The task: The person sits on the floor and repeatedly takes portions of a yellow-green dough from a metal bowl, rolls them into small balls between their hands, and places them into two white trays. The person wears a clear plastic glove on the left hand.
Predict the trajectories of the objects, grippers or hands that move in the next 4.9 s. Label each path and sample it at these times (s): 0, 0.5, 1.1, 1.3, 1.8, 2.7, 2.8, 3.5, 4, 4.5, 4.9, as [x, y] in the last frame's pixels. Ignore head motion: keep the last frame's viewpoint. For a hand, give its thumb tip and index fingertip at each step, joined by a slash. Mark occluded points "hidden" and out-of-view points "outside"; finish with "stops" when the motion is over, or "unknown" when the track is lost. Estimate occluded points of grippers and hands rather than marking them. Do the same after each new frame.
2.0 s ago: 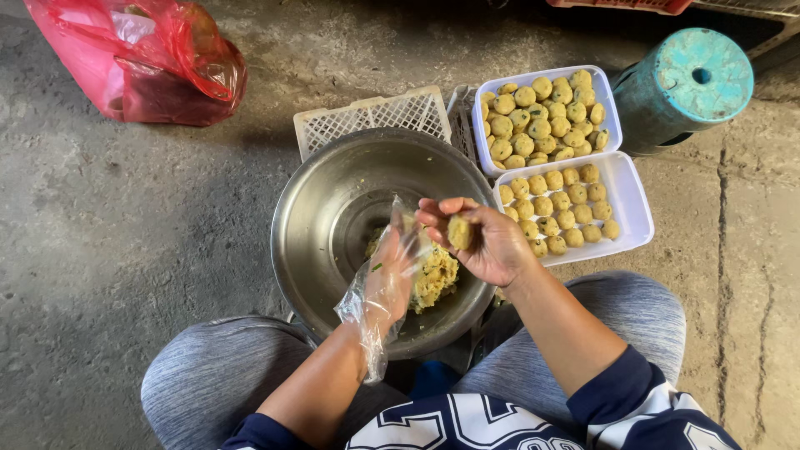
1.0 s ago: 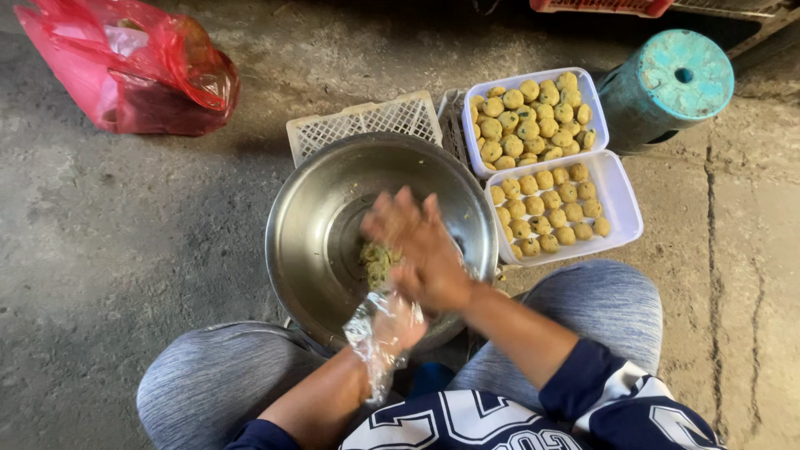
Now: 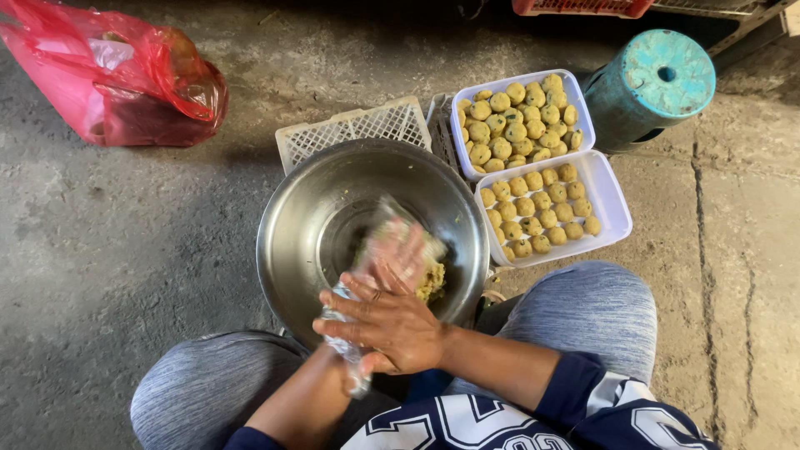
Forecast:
small yellow dough ball: hidden hidden hidden hidden hidden hidden [401, 282] [410, 232] [502, 213] hidden hidden
left hand: [353, 268]/[395, 219] [396, 253]/[426, 230] [354, 245]/[391, 212] [376, 262]/[412, 228] [403, 255]/[444, 236] [372, 255]/[394, 222] [369, 232]/[413, 226] [322, 228]/[355, 202] [326, 228]/[359, 203] [323, 221]/[355, 195] [319, 231]/[329, 216]
right hand: [356, 339]/[327, 292] [372, 301]/[345, 260] [360, 320]/[343, 265] [364, 332]/[336, 282] [374, 287]/[359, 236] [366, 321]/[349, 258] [416, 244]/[386, 219] [419, 237]/[413, 221] [501, 208]/[509, 205] [498, 176]/[511, 172] [389, 288]/[378, 266]

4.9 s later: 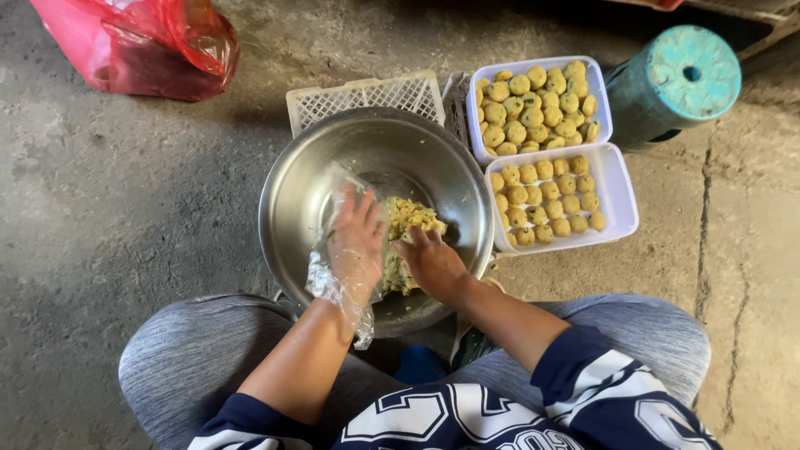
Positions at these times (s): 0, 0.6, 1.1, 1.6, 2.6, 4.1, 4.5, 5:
small yellow dough ball: hidden [435, 231] [443, 221] [450, 212] [424, 227] [430, 233] [440, 228] [460, 221]
left hand: [340, 195]/[348, 184] [418, 232]/[428, 211] [419, 236]/[416, 222] [405, 223]/[419, 218] [415, 228]/[414, 224] [413, 233]/[408, 229] [415, 233]/[408, 227] [403, 214]/[408, 187]
right hand: [401, 262]/[391, 239] [430, 245]/[425, 215] [437, 247]/[426, 216] [466, 204]/[451, 200] [432, 227]/[429, 220] [423, 244]/[417, 216] [438, 220]/[432, 214] [499, 168]/[485, 215]

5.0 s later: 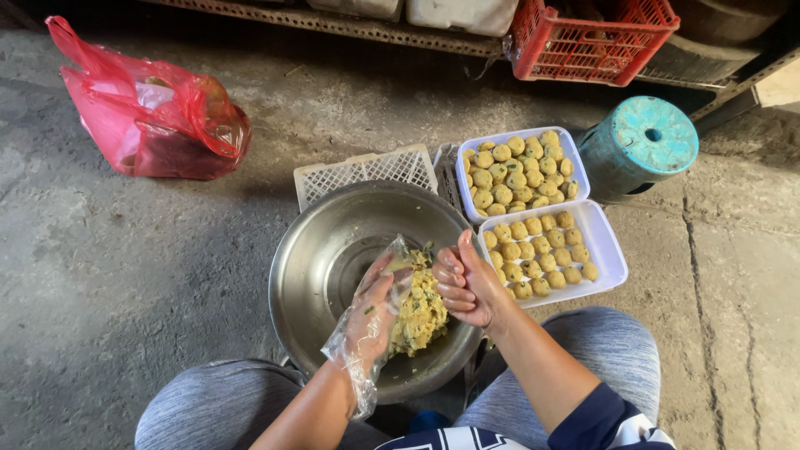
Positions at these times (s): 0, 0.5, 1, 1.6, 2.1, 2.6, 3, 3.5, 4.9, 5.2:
small yellow dough ball: [440, 280] [459, 272] [443, 278] hidden hidden hidden hidden hidden hidden hidden
left hand: [387, 276]/[393, 251] [376, 271]/[381, 251] [375, 274]/[384, 257] [356, 364]/[337, 305] [347, 380]/[322, 340] [382, 326]/[361, 278] [384, 306]/[393, 262] [366, 379]/[334, 333] [408, 290]/[433, 265] [410, 301]/[436, 272]
right hand: [468, 232]/[459, 274] [463, 231]/[448, 260] [452, 230]/[442, 269] [381, 369]/[358, 312] [374, 361]/[351, 310] [372, 380]/[346, 328] [368, 384]/[342, 332] [378, 357]/[354, 312] [383, 316]/[379, 262] [382, 341]/[359, 297]

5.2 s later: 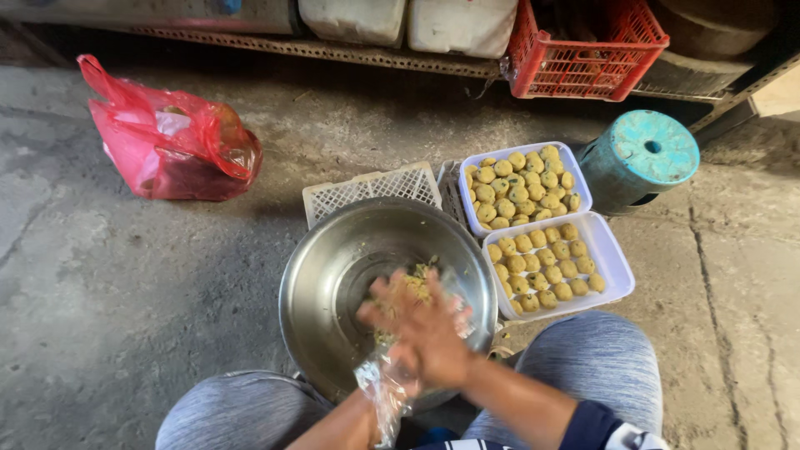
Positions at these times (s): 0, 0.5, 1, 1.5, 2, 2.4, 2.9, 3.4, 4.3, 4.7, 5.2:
small yellow dough ball: hidden hidden [384, 316] [502, 235] hidden hidden hidden hidden hidden hidden hidden
small yellow dough ball: hidden hidden hidden hidden hidden hidden hidden [431, 293] [449, 277] [451, 283] [464, 290]
left hand: [411, 312]/[437, 283] [356, 337]/[367, 279] [347, 274]/[386, 249] [348, 265]/[378, 243] [351, 265]/[380, 246] [350, 260]/[377, 240] [391, 276]/[380, 269] [416, 294]/[420, 285] [397, 277]/[402, 278] [402, 285]/[406, 274] [402, 279]/[404, 268]
right hand: [384, 352]/[362, 309] [376, 365]/[364, 304] [392, 329]/[388, 307] [498, 240]/[500, 230] [490, 277]/[496, 274] [498, 261]/[503, 254] [432, 312]/[431, 306] [428, 305]/[427, 281] [458, 259]/[449, 267] [427, 283]/[436, 275] [457, 272]/[458, 279]

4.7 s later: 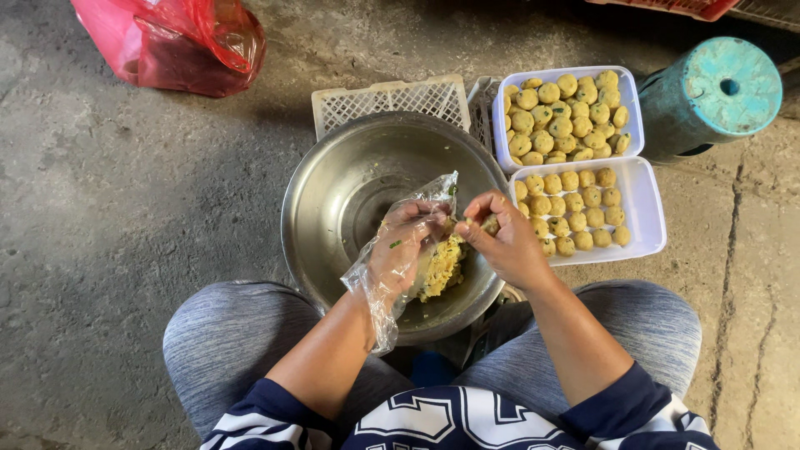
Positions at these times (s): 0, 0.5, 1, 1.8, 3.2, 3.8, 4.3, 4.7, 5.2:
small yellow dough ball: [488, 225] [502, 234] [481, 224] [518, 207] [494, 227] [457, 214] hidden hidden hidden
left hand: [431, 222]/[437, 210] [432, 215]/[435, 203] [443, 217]/[443, 210] [440, 224]/[446, 194] [440, 227]/[441, 215] [440, 224]/[435, 211] [439, 225]/[436, 221] [424, 212]/[435, 204] [414, 207]/[431, 198]
right hand: [460, 222]/[471, 214] [496, 214]/[497, 222] [454, 225]/[458, 205] [508, 188]/[500, 195] [485, 206]/[475, 204] [466, 220]/[451, 198] [439, 236]/[433, 204] [521, 169]/[512, 203] [521, 168]/[503, 200]

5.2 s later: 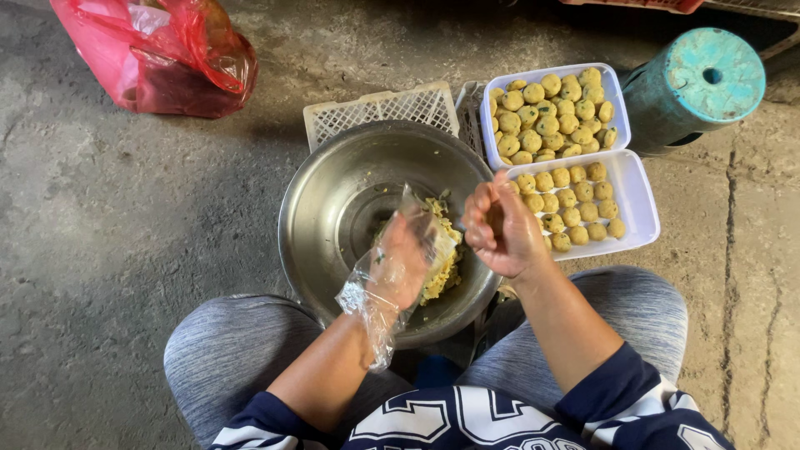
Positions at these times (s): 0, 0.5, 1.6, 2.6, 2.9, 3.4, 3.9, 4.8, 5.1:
small yellow dough ball: hidden hidden hidden [399, 263] [436, 214] [530, 224] hidden hidden hidden
left hand: [399, 214]/[418, 204] [366, 230]/[384, 185] [429, 250]/[440, 226] [359, 210]/[402, 185] [360, 207]/[392, 182] [361, 201]/[393, 177] [355, 196]/[382, 170] [415, 228]/[422, 222] [417, 227]/[420, 216]
right hand: [498, 170]/[481, 202] [402, 245]/[382, 214] [404, 267]/[384, 223] [398, 279]/[394, 248] [449, 223]/[442, 208] [526, 220]/[537, 217] [472, 215]/[477, 205] [437, 242]/[428, 218] [415, 261]/[417, 216]

